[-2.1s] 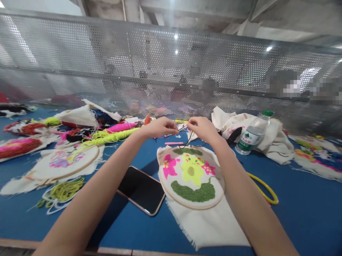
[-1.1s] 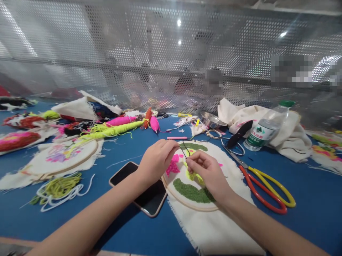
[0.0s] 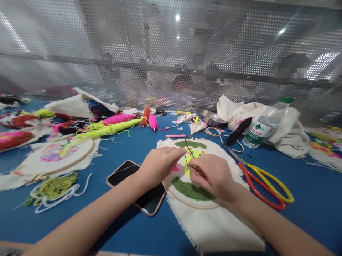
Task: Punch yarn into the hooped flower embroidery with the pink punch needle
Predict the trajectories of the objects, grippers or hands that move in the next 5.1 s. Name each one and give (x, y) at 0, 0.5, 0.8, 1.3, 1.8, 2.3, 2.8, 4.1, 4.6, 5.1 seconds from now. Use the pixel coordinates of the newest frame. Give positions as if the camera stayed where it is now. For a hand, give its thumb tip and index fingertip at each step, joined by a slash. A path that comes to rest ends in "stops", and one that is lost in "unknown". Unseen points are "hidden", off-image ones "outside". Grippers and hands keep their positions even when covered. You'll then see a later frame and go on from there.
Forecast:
left hand: (181, 157)/(185, 155) (179, 155)/(181, 155) (180, 155)/(183, 152) (178, 157)/(184, 155) (179, 155)/(182, 155) (175, 159)/(184, 157) (176, 158)/(183, 156) (174, 162)/(185, 158) (174, 160)/(183, 156) (174, 164)/(185, 160)
right hand: (193, 166)/(190, 171) (198, 154)/(198, 156) (193, 166)/(191, 170) (199, 152)/(198, 154) (190, 165)/(187, 168) (195, 160)/(192, 163) (192, 162)/(191, 166) (188, 168)/(185, 170) (193, 159)/(191, 161) (190, 164)/(188, 167)

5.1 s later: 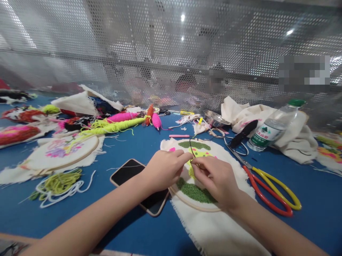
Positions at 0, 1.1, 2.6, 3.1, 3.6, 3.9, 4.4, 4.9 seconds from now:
thin wire threader: (127, 167) (125, 182) (117, 187) (116, 186) (114, 189) (111, 192) stops
right hand: (195, 165)/(193, 167) (196, 164)/(193, 167) (197, 164)/(192, 164) (198, 161)/(196, 163) (195, 165)/(191, 165) (199, 157)/(196, 158) (194, 164)/(193, 167) (200, 160)/(195, 160)

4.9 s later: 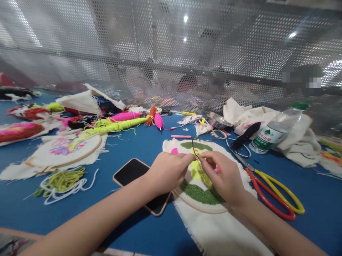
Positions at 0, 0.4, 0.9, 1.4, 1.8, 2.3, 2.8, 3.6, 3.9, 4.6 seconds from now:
right hand: (203, 160)/(198, 161) (198, 164)/(197, 169) (202, 159)/(198, 160) (197, 167)/(194, 171) (201, 160)/(198, 162) (200, 161)/(199, 164) (198, 163)/(197, 166) (199, 161)/(198, 165) (197, 166)/(196, 171) (197, 165)/(197, 171)

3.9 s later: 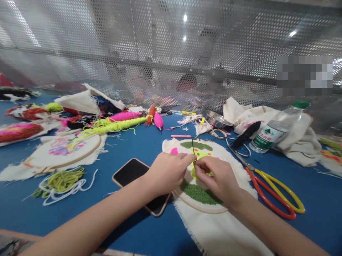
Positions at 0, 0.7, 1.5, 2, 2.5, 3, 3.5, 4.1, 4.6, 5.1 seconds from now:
short black yarn strand: (193, 151) (194, 151) (194, 152) (194, 151) (195, 151) (194, 151) (194, 151) (201, 146) (220, 113) (220, 115)
left hand: (182, 166)/(191, 162) (184, 165)/(190, 161) (184, 166)/(192, 161) (184, 163)/(189, 159) (184, 164)/(194, 160) (185, 164)/(192, 161) (186, 163)/(190, 159) (193, 155)/(193, 158) (224, 84)/(224, 87) (218, 86)/(219, 86)
right hand: (197, 166)/(196, 171) (197, 165)/(197, 171) (198, 165)/(196, 169) (201, 161)/(199, 162) (199, 163)/(197, 166) (199, 161)/(198, 163) (197, 164)/(196, 168) (194, 161)/(195, 167) (216, 143)/(204, 143) (222, 145)/(217, 151)

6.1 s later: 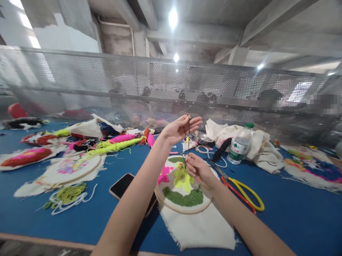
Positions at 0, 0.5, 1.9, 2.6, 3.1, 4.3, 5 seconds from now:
short black yarn strand: (189, 137) (190, 135) (189, 138) (190, 138) (186, 137) (179, 133) (194, 126)
left hand: (190, 119)/(189, 118) (189, 118)/(189, 118) (190, 119)/(188, 120) (189, 118)/(187, 119) (184, 116)/(183, 117) (173, 111)/(172, 111) (176, 144)/(175, 143)
right hand: (187, 157)/(190, 162) (188, 155)/(191, 160) (186, 158)/(190, 163) (185, 159)/(189, 163) (187, 156)/(182, 161) (184, 161)/(185, 165) (198, 150)/(199, 155)

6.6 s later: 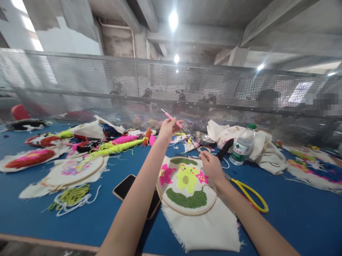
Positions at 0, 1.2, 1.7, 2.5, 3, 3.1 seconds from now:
pink punch needle: (173, 120) (195, 139) (164, 140) (156, 142) (169, 146) (163, 145)
short black yarn strand: (189, 139) (194, 126) (176, 158) (170, 158) (178, 164) (174, 159)
left hand: (176, 118)/(176, 120) (199, 145)/(197, 146) (171, 140)/(170, 144) (160, 139)/(160, 143) (174, 144)/(173, 148) (168, 141)/(167, 145)
right hand: (201, 155)/(200, 160) (195, 156)/(194, 160) (184, 166)/(183, 167) (185, 164)/(188, 170) (181, 168)/(180, 173) (180, 171)/(181, 176)

